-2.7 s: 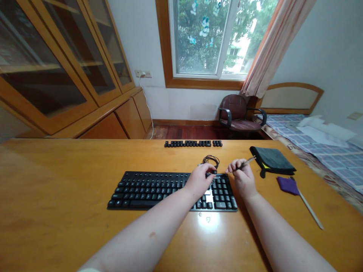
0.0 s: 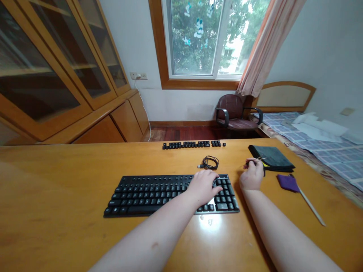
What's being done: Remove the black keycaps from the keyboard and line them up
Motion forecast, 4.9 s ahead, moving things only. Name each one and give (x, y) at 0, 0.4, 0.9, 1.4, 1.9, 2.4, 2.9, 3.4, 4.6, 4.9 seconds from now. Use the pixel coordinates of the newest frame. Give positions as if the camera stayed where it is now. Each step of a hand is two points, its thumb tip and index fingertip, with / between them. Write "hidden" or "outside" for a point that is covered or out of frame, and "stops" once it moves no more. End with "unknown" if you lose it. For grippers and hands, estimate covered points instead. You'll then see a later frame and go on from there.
wire keycap puller: (252, 161) (227, 162) (221, 166) (216, 170) (219, 164) (220, 162) (218, 173) (219, 169) (226, 162) (228, 161)
left hand: (222, 189)/(219, 178) (221, 189)/(219, 179) (217, 187)/(215, 175) (217, 183)/(214, 173) (215, 181)/(214, 176) (216, 181)/(215, 176) (215, 181)/(214, 175) (216, 180)/(215, 176) (214, 171)/(217, 168) (212, 170)/(216, 168)
right hand: (251, 161)/(247, 157) (226, 165)/(224, 162) (219, 169)/(219, 169) (216, 172)/(214, 172) (217, 166)/(217, 170) (217, 165)/(218, 170) (216, 178)/(213, 178) (218, 169)/(217, 173) (225, 163)/(221, 165) (226, 163)/(222, 165)

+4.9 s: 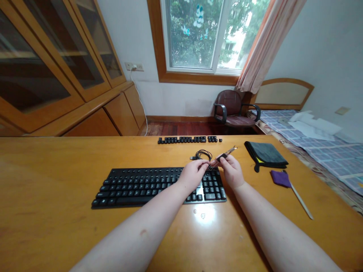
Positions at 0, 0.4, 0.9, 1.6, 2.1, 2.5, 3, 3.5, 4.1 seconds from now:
wire keycap puller: (223, 156) (223, 157) (223, 154) (224, 158) (231, 140) (229, 140) (228, 140) (227, 140) (231, 141)
black keycap: (207, 164) (203, 161) (205, 161) (216, 155) (225, 141) stops
left hand: (207, 165)/(211, 164) (204, 161)/(206, 160) (205, 163)/(206, 157) (206, 164)/(206, 157) (208, 166)/(210, 163) (208, 166)/(211, 165) stops
right hand: (221, 158)/(217, 160) (222, 158)/(218, 158) (221, 157)/(217, 155) (217, 158)/(217, 156) (227, 142)/(228, 141) (226, 140)/(226, 139) (226, 140)/(225, 139) (225, 141)/(225, 139) (228, 141)/(228, 139)

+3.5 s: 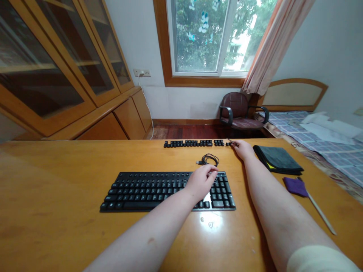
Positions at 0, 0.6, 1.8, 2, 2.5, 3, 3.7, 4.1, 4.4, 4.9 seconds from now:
black keyboard: (170, 190) (170, 190) (163, 193) stops
wire keycap puller: (234, 144) (239, 145) (220, 172) (219, 178) (221, 171) (226, 167) (228, 166) (230, 163) (230, 164) (233, 169)
left hand: (215, 173)/(219, 173) (216, 174)/(218, 173) (220, 184)/(217, 180) (216, 184)/(217, 180) (218, 182)/(216, 179) (218, 178)/(217, 173) (218, 177)/(220, 173) (217, 173)/(218, 168) (213, 170)/(216, 167) (215, 173)/(217, 165)
right hand: (232, 144)/(231, 143) (236, 145)/(235, 143) (220, 175)/(218, 173) (219, 182)/(218, 182) (219, 174)/(218, 179) (224, 169)/(221, 171) (224, 169)/(221, 171) (226, 166)/(223, 168) (228, 167)/(224, 167) (226, 171)/(223, 169)

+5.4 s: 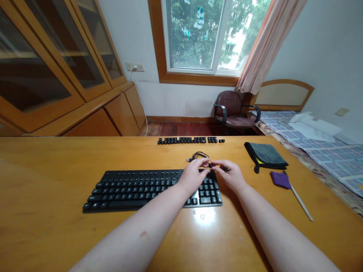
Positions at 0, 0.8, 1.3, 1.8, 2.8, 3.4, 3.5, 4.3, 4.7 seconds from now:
wire keycap puller: (223, 167) (237, 149) (232, 141) (232, 142) (233, 141) (230, 159) (230, 157) (218, 166) (216, 167)
black keycap: (211, 165) (233, 149) (227, 141) stops
left hand: (208, 170)/(210, 160) (206, 168)/(210, 164) (206, 169)/(210, 165) (207, 169)/(210, 166) (208, 170)/(211, 167) (215, 182)/(214, 174) (215, 182)/(215, 173) (215, 182)/(211, 175) (214, 182)/(211, 175)
right hand: (213, 168)/(211, 164) (235, 149)/(234, 147) (229, 142)/(229, 140) (228, 141)/(228, 139) (230, 142)/(229, 138) (233, 156)/(227, 157) (228, 156)/(225, 156) (217, 167)/(215, 170) (214, 169)/(214, 172)

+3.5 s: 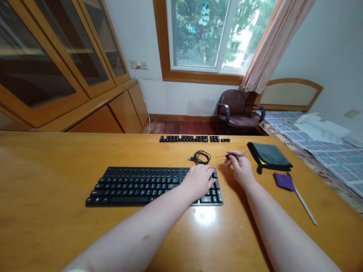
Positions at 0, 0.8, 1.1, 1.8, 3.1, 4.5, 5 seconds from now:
wire keycap puller: (232, 156) (219, 165) (217, 166) (217, 168) (223, 163) (220, 167) (238, 147)
black keycap: hidden hidden hidden hidden (210, 170) (212, 166) (236, 148)
left hand: (216, 181)/(216, 173) (216, 182)/(212, 175) (215, 181)/(212, 174) (213, 179)/(212, 174) (214, 174)/(215, 169) (210, 168)/(211, 158) (211, 169)/(213, 163)
right hand: (230, 156)/(227, 156) (218, 167)/(216, 169) (216, 168)/(215, 171) (214, 170)/(212, 171) (219, 166)/(216, 166) (215, 168)/(212, 165) (236, 148)/(236, 147)

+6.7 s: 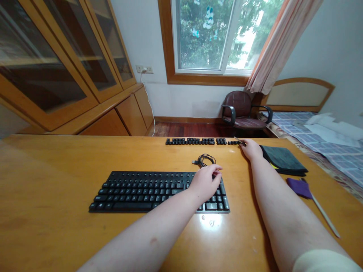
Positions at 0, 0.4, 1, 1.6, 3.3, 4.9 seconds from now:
black keyboard: (162, 191) (162, 191) (162, 191) (162, 191) (186, 189) (224, 189)
wire keycap puller: (243, 143) (243, 142) (243, 142) (243, 142) (261, 181) (283, 175)
left hand: (220, 175)/(223, 170) (220, 175)/(223, 170) (220, 175)/(223, 170) (219, 175)/(223, 170) (126, 189)/(129, 180) (172, 200)/(171, 178)
right hand: (241, 144)/(239, 141) (240, 144)/(239, 141) (241, 144)/(239, 142) (241, 144)/(239, 142) (252, 180)/(246, 179) (278, 176)/(276, 177)

